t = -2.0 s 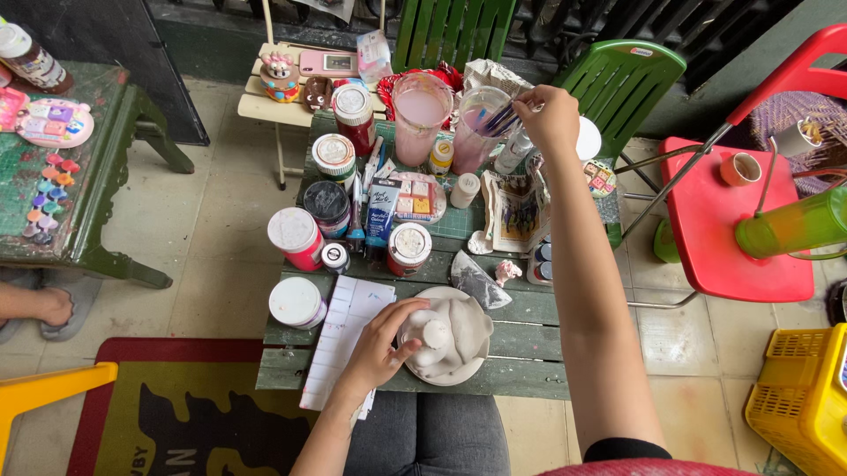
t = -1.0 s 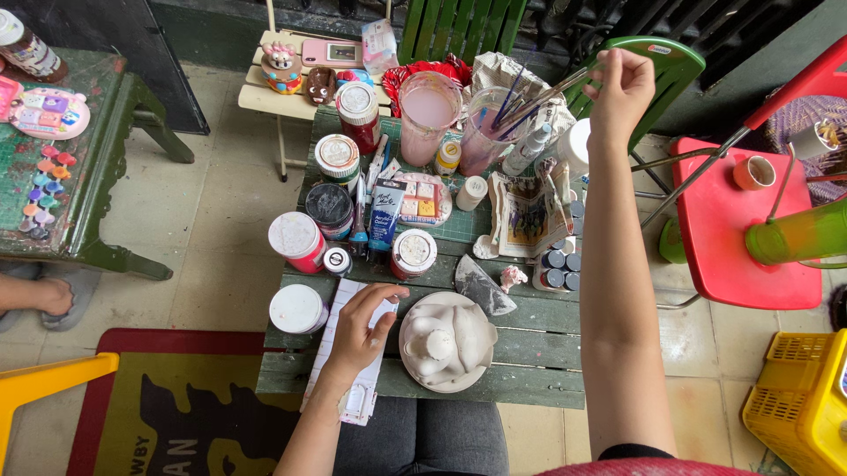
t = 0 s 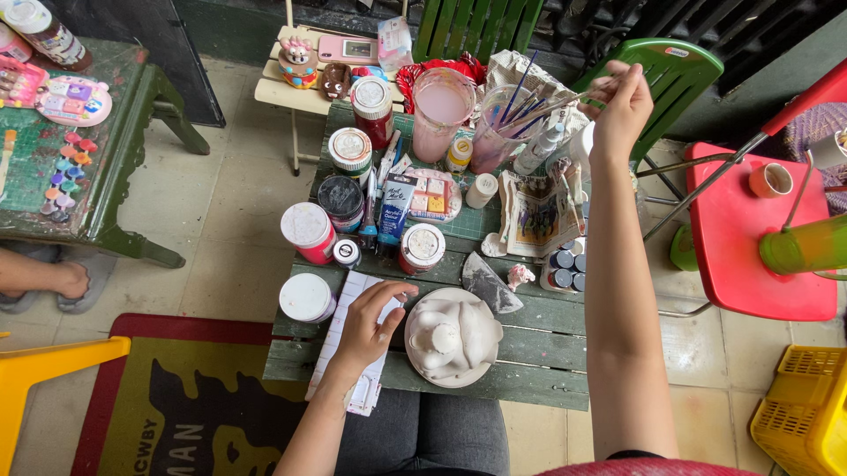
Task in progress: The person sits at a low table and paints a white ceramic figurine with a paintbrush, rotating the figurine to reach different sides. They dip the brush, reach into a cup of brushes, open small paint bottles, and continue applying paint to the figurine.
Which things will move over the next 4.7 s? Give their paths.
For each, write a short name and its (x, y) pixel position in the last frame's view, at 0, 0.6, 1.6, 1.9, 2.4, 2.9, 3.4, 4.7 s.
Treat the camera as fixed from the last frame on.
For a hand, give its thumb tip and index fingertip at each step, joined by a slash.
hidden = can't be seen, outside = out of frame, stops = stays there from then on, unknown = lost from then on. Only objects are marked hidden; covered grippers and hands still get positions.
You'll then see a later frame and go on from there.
white ceramic figurine: (451, 337) (452, 341) (446, 331) (439, 328) (433, 337) (431, 338) (431, 341) (440, 348)
long thin paintbrush: (556, 107) (563, 117) (550, 348) (550, 382) (538, 378) (541, 370) (553, 362) (500, 405)
left hand: (408, 309)/(414, 289) (442, 364)/(435, 319) (436, 343)/(406, 288) (426, 342)/(397, 285) (422, 350)/(392, 292) (419, 352)/(389, 294) (421, 357)/(391, 297) (426, 366)/(399, 309)
right hand: (639, 57)/(608, 59) (622, 99)/(606, 107) (572, 359)/(563, 352) (561, 379)/(547, 375) (559, 391)/(544, 384) (560, 369)/(544, 368) (594, 364)/(575, 363) (500, 407)/(499, 407)

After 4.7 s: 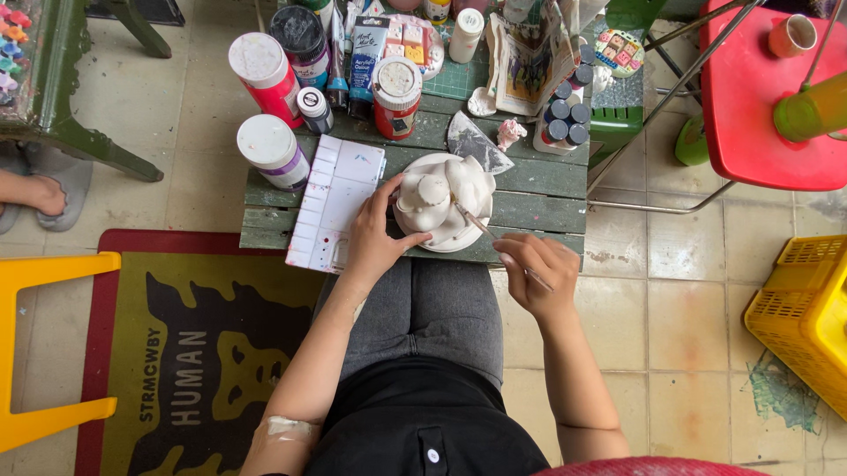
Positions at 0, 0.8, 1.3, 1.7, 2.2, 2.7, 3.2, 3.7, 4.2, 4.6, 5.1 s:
white ceramic figurine: (443, 201) (446, 205) (449, 208) (449, 212) (448, 213) (451, 207) (452, 211) (451, 213) (463, 218) stops
long thin paintbrush: (506, 249) (470, 298) (531, 290) (518, 292) (504, 301) outside (646, 77) (536, 266) (562, 276) (556, 284) (575, 279)
left hand: (429, 236)/(399, 177) (423, 240)/(407, 180) (434, 245)/(422, 184) (434, 247)/(419, 184) (433, 247)/(420, 187) (446, 234)/(422, 178) (446, 239)/(418, 180) (446, 247)/(422, 188) (475, 262)/(432, 207) (431, 252)/(422, 213) (453, 268)/(437, 213)
right hand: (505, 250)/(504, 250) (473, 298)/(473, 293) (546, 302)/(534, 291) (531, 310)/(523, 300) (526, 317)/(518, 307) outside (679, 59)/(664, 55) (545, 262)/(538, 259) (578, 278)/(567, 269) (595, 296)/(576, 284) (591, 285)/(575, 276)

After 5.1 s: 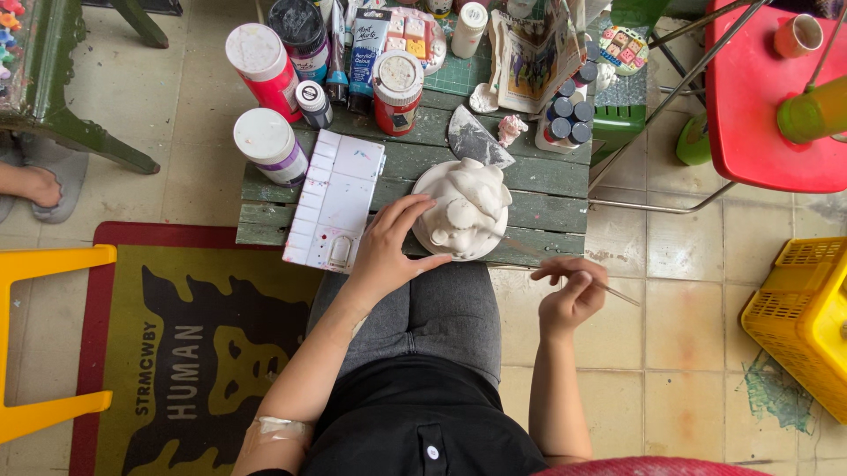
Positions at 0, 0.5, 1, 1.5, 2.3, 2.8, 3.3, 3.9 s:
white ceramic figurine: (461, 210) (461, 208) (470, 225) (466, 232) (465, 230) (465, 233) (467, 236) (469, 228)
long thin paintbrush: (569, 271) (593, 258) (602, 242) (560, 201) (531, 213) (495, 176) (442, 150) (578, 143)
left hand: (447, 259)/(431, 203) (459, 250)/(446, 190) (455, 258)/(476, 232) (442, 258)/(472, 246) (442, 260)/(471, 242) stops
right hand: (585, 277)/(570, 268) (636, 272)/(618, 261) (639, 247)/(621, 240) (574, 184)/(558, 193) (518, 200)/(517, 208) (492, 162)/(492, 175) (418, 147)/(439, 142) (581, 122)/(561, 136)

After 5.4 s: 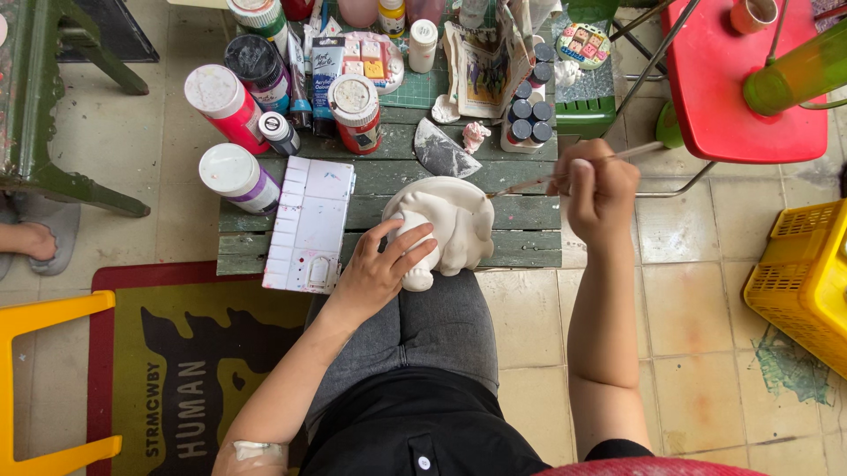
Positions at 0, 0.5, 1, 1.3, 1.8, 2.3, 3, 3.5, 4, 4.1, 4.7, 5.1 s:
white ceramic figurine: (438, 230) (432, 216) (423, 207) (425, 207) (425, 206) (434, 203) (424, 202) (426, 206) (431, 203) (430, 203) (425, 201) (418, 199)
long thin paintbrush: (573, 171) (561, 194) (562, 240) (549, 218) (600, 184) outside (549, 204) (529, 205) (577, 214) (563, 212) (567, 196) (544, 232)
left hand: (401, 263)/(433, 242) (410, 266)/(421, 223) (408, 251)/(407, 201) (409, 257)/(412, 207) (409, 256)/(413, 206) (417, 260)/(427, 209) (410, 254)/(412, 204) (412, 263)/(421, 213) (417, 259)/(426, 210) (415, 260)/(424, 210) (412, 257)/(417, 206) (408, 244)/(404, 194)
right hand: (578, 154)/(565, 168) (606, 192)/(587, 196) (591, 238)/(584, 241) (565, 213)/(565, 213) (598, 174)/(604, 175) outside (593, 212)/(580, 208) (543, 204)/(538, 205) (594, 209)/(582, 206) (581, 213)/(571, 209) (604, 192)/(592, 193) (573, 238)/(567, 232)

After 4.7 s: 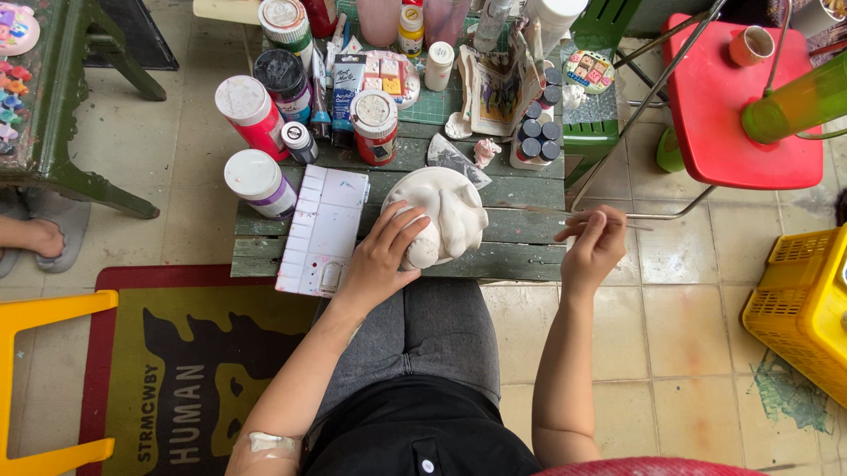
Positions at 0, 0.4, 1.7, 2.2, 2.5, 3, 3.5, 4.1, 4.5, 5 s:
long thin paintbrush: (570, 217) (548, 251) (540, 251) (547, 251) (549, 253) (543, 237) (542, 216) (555, 215) (557, 249) (544, 259)
left hand: (418, 271)/(426, 222) (414, 259)/(414, 209) (417, 249)/(400, 195) (445, 258)/(416, 215) (435, 234)/(397, 198) (429, 232)/(393, 194) (432, 238)/(390, 204) (430, 237)/(389, 202) stops
right hand: (607, 214)/(595, 216) (577, 258)/(570, 253) (562, 250)/(553, 249) (574, 252)/(565, 253) (580, 254)/(575, 255) (555, 232)/(550, 230) (556, 216)/(550, 215) (575, 217)/(568, 216) (581, 248)/(567, 248) (574, 263)/(559, 258)

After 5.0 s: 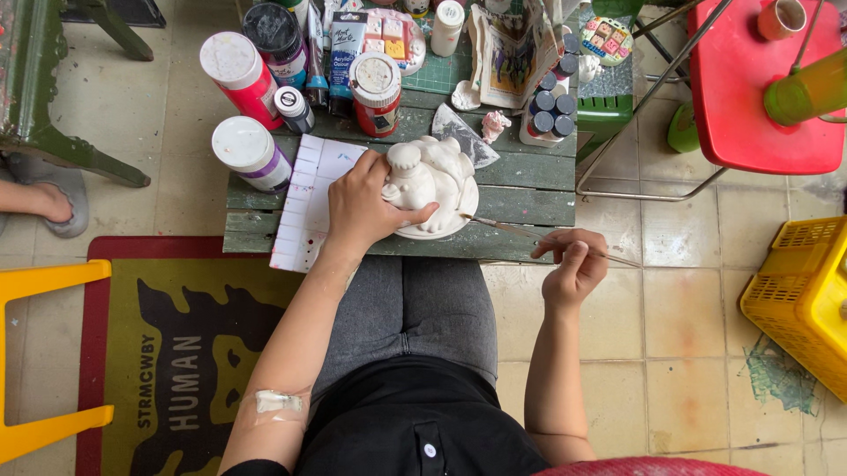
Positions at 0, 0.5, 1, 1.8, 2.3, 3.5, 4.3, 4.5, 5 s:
white ceramic figurine: (429, 186) (432, 187) (431, 184) (435, 204) (435, 203) (436, 200) (425, 186) (417, 186) (414, 184)
long thin paintbrush: (549, 239) (546, 237) (574, 228) (544, 243) (552, 253) (571, 246) (533, 235) (550, 228) (524, 234)
left hand: (437, 209)/(394, 170) (440, 211)/(395, 174) (439, 206)/(394, 169) (459, 243)/(418, 193) (392, 234)/(390, 224) (448, 232)/(400, 187) (428, 212)/(370, 145) (414, 208)/(357, 134) (409, 212)/(360, 131)
right hand: (581, 244)/(565, 238) (583, 233)/(566, 232) (609, 217)/(592, 219) (562, 242)/(557, 237) (586, 256)/(573, 255) (594, 255)/(589, 254) (565, 231)/(553, 233) (572, 235)/(562, 234) (555, 228)/(547, 230)

